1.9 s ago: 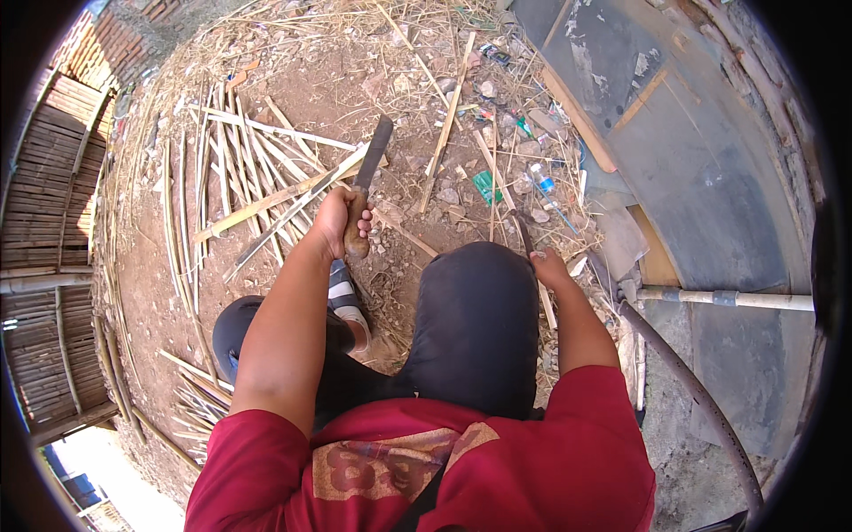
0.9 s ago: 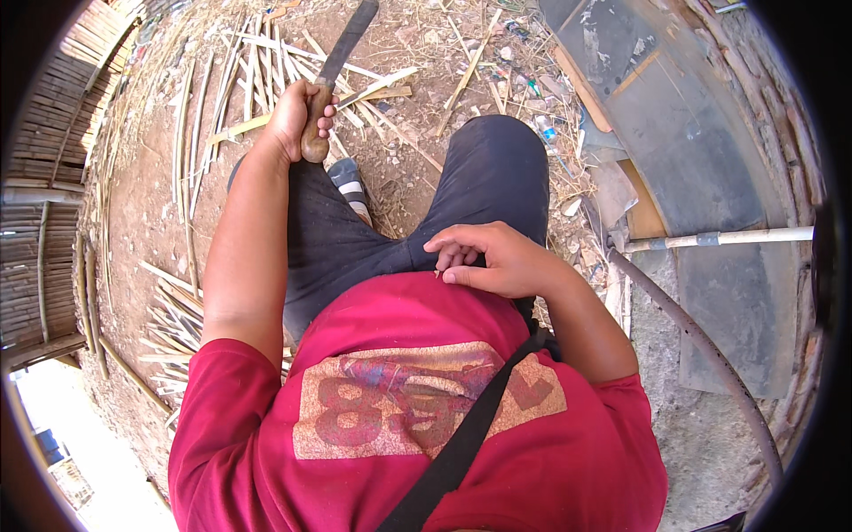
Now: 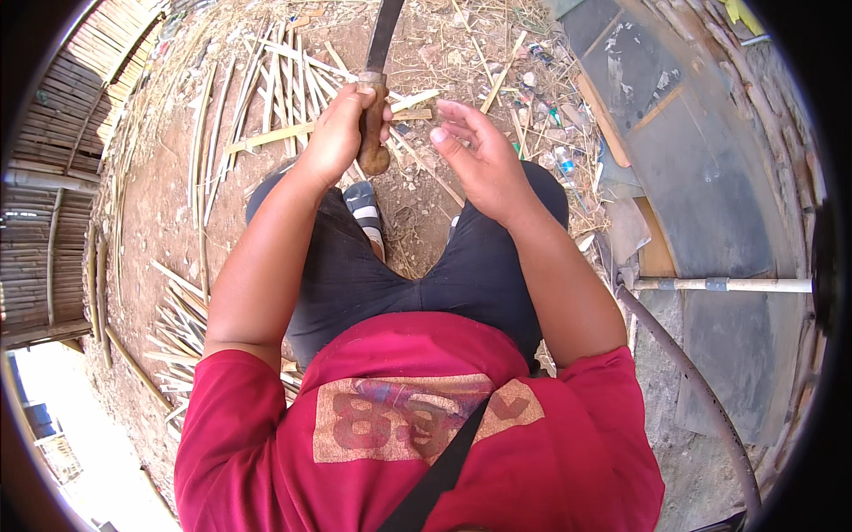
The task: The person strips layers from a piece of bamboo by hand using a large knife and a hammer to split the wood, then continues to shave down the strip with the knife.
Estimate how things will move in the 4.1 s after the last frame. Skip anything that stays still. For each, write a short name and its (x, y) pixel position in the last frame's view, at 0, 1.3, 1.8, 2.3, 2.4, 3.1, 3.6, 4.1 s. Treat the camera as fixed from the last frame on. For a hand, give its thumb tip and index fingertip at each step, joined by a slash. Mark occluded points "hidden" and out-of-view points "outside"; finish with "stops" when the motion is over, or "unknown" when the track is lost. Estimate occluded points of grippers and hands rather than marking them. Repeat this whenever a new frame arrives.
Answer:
large knife with wooden handle: (378, 60) (484, 48) (485, 51) (495, 137) (481, 150) (452, 128) (515, 104) (583, 84)
long bamboo strip with dark patch: (503, 73) (503, 73) (503, 73) (503, 73) (503, 73) (503, 73) (523, 99) (563, 83)
left hand: (366, 91)/(385, 97) (290, 190)/(276, 187) (324, 165)/(317, 152) (280, 206)/(277, 204) (261, 241)/(259, 242) (214, 235)/(210, 229) (471, 335)/(493, 335) (466, 447)/(495, 439)
right hand: (432, 133)/(437, 106) (489, 85)/(492, 86) (487, 84)/(490, 85) (483, 144)/(491, 141) (471, 156)/(480, 152) (461, 160)/(469, 154) (516, 148)/(523, 136) (575, 144)/(584, 131)

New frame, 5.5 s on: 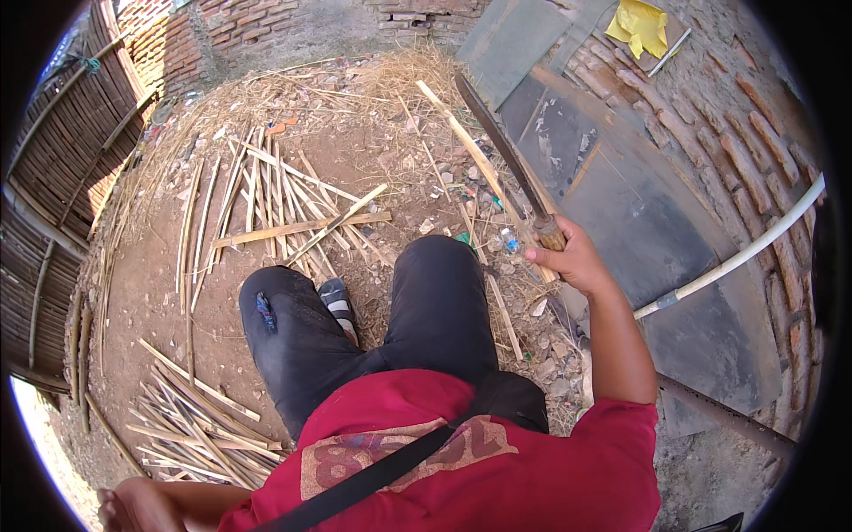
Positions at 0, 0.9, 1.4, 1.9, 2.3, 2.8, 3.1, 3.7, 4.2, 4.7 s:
large knife with wooden handle: (516, 170) (365, 168) (426, 99) (334, 136) (308, 174) (303, 178) (291, 192) (292, 199) (339, 138) (312, 165)
long bamboo strip with dark patch: (487, 173) (321, 236) (279, 221) (264, 221) (278, 225) (284, 220) (283, 217) (294, 215) (291, 220) (291, 221)
right hand: (524, 251)/(527, 226) (462, 254)/(437, 223) (431, 139)/(440, 136) (374, 183)/(384, 165) (366, 200)/(365, 177) (357, 200)/(360, 176) (350, 214)/(352, 185) (352, 214)/(353, 199) (367, 190)/(369, 168) (364, 196)/(363, 179)

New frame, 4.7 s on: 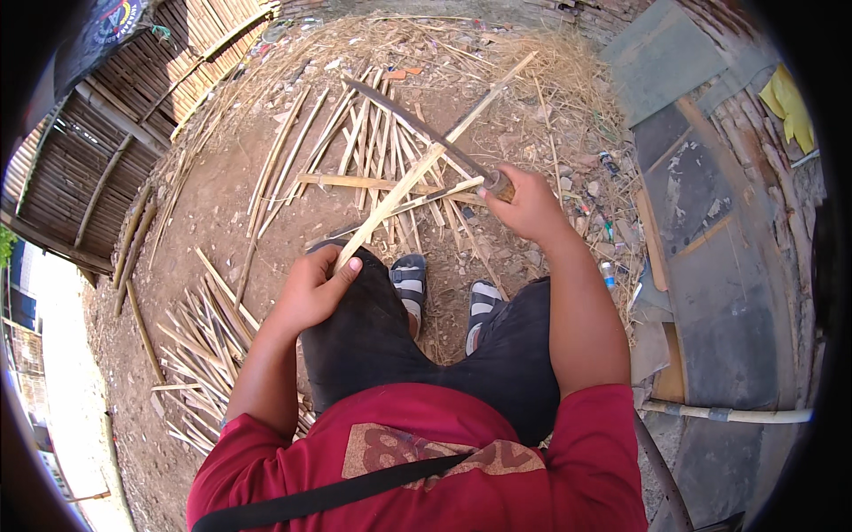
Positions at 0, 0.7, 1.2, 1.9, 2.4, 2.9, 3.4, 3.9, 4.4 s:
large knife with wooden handle: (437, 140) (441, 138) (559, 110) (585, 118) (606, 129) (611, 136) (596, 102) (516, 105) (511, 101)
long bamboo strip with dark patch: (394, 197) (374, 178) (446, 192) (434, 218) (464, 200) (468, 197) (402, 142) (355, 115) (379, 126)
left hand: (353, 256)/(350, 264) (346, 238)/(326, 248) (398, 246)/(383, 212) (315, 322)/(307, 322) (311, 326)/(311, 335) (299, 312)/(299, 323) (295, 299)/(290, 322) (269, 295)/(276, 325) (280, 301)/(285, 331)
right hand: (488, 198)/(492, 177) (489, 194)/(501, 175) (498, 160)/(512, 167) (528, 148)/(543, 152) (548, 147)/(563, 150) (557, 151)/(572, 150) (566, 144)/(579, 154) (539, 158)/(565, 146) (536, 159)/(561, 145)

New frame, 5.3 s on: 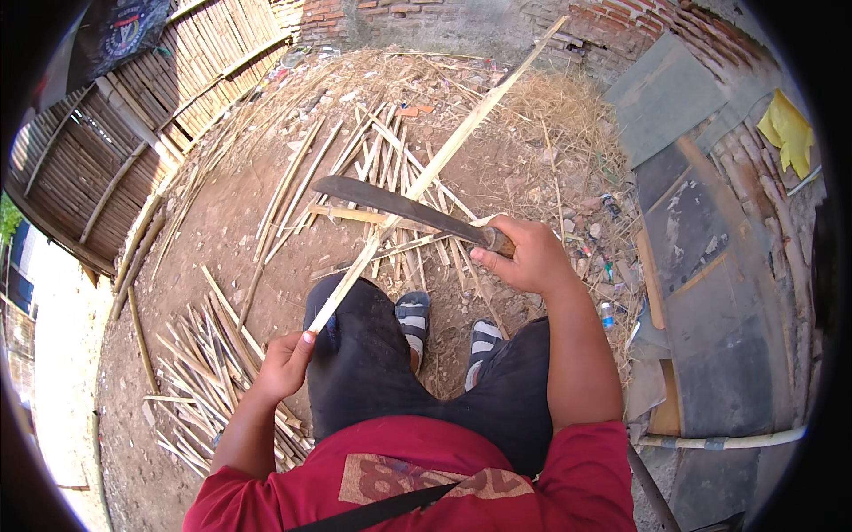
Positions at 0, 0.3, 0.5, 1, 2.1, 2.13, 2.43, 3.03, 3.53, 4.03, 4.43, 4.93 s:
large knife with wooden handle: (423, 215) (400, 229) (448, 176) (554, 152) (577, 167) (577, 167) (575, 163) (623, 175) (648, 184) (616, 150) (563, 142) (542, 133)
long bamboo strip with dark patch: (423, 181) (408, 175) (417, 189) (450, 200) (473, 172) (463, 167) (468, 186) (439, 149) (499, 154) (516, 103) (501, 122) (471, 121)
left hand: (308, 331)/(309, 359) (315, 323)/(316, 346) (321, 321)/(319, 343) (331, 331)/(312, 349) (459, 193)/(446, 208) (456, 189)/(443, 203) (466, 209)/(446, 211) (424, 177)/(407, 171) (489, 173)/(470, 171) (528, 154)/(514, 152) (530, 152)/(525, 155) (455, 130)/(412, 115)
right hand: (479, 246)/(495, 220) (459, 253)/(475, 235) (472, 236)/(484, 218) (509, 179)/(517, 188) (513, 196)/(530, 202) (513, 197)/(529, 202) (524, 189)/(528, 198) (590, 187)/(577, 195) (608, 164)/(608, 177) (550, 175)/(561, 178) (520, 190)/(531, 183) (522, 199)/(533, 186)

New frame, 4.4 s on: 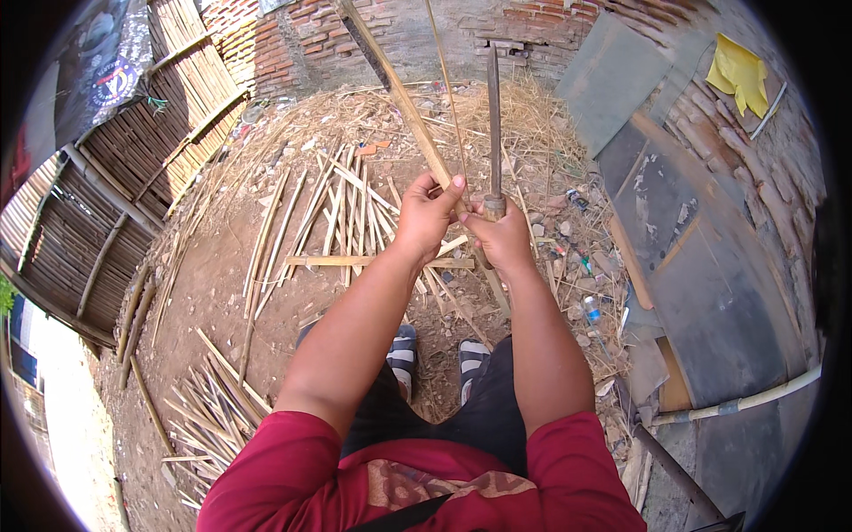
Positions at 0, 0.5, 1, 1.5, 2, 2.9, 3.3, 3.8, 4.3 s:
large knife with wooden handle: (495, 157) (474, 154) (437, 181) (433, 185) (426, 197) (385, 241) (435, 191) (414, 218) (399, 234)
long bamboo strip with dark patch: (430, 153) (405, 158) (365, 185) (342, 197) (347, 220) (358, 201) (358, 221) (362, 232) (353, 246)
left hand: (461, 176)/(460, 180) (387, 172)/(349, 165) (230, 168)/(224, 132) (217, 164)/(215, 135) (255, 215)/(255, 155) (283, 254)/(267, 211) (280, 287)/(263, 260) (263, 325)/(252, 331) (256, 343)/(247, 349)
right hand: (461, 214)/(473, 204) (467, 222)/(476, 206) (470, 237)/(477, 211) (472, 243)/(477, 219) (475, 247)/(478, 223) (453, 263)/(456, 243) (474, 233)/(485, 220) (464, 237)/(457, 230) (446, 251)/(438, 244)

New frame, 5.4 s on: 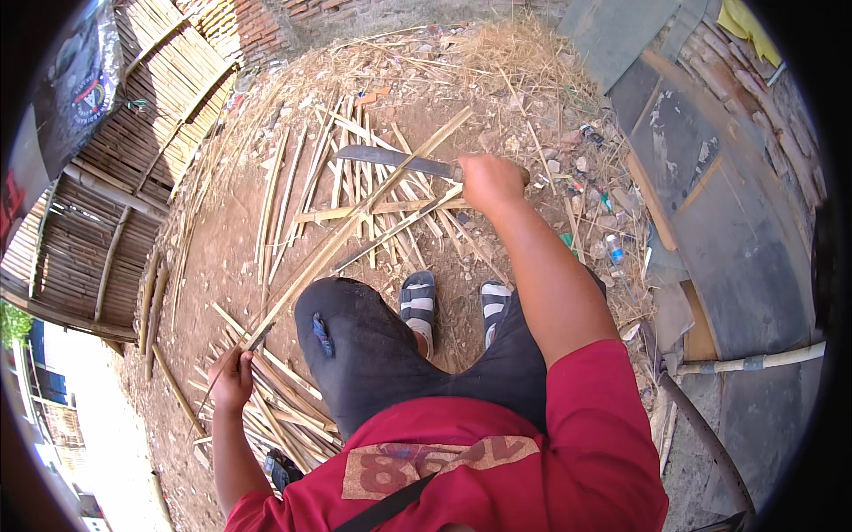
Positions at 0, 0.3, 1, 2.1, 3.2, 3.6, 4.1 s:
large knife with wooden handle: (426, 166) (398, 191) (415, 159) (407, 195) (479, 119) (357, 190) (374, 171)
long bamboo strip with dark patch: (349, 226) (345, 232) (340, 252) (333, 255) (275, 220) (342, 175) (374, 185)
left hand: (247, 350)/(242, 357) (252, 351)/(246, 357) (239, 369)/(234, 375) (225, 373)/(221, 386) (214, 361)/(215, 376) (272, 298)/(266, 314) (285, 292)/(276, 298)
right hand: (476, 181)/(467, 176) (448, 205)/(437, 198) (467, 192)/(459, 180) (462, 200)/(454, 195) (492, 164)/(504, 155) (424, 213)/(425, 196) (441, 189)/(444, 174)

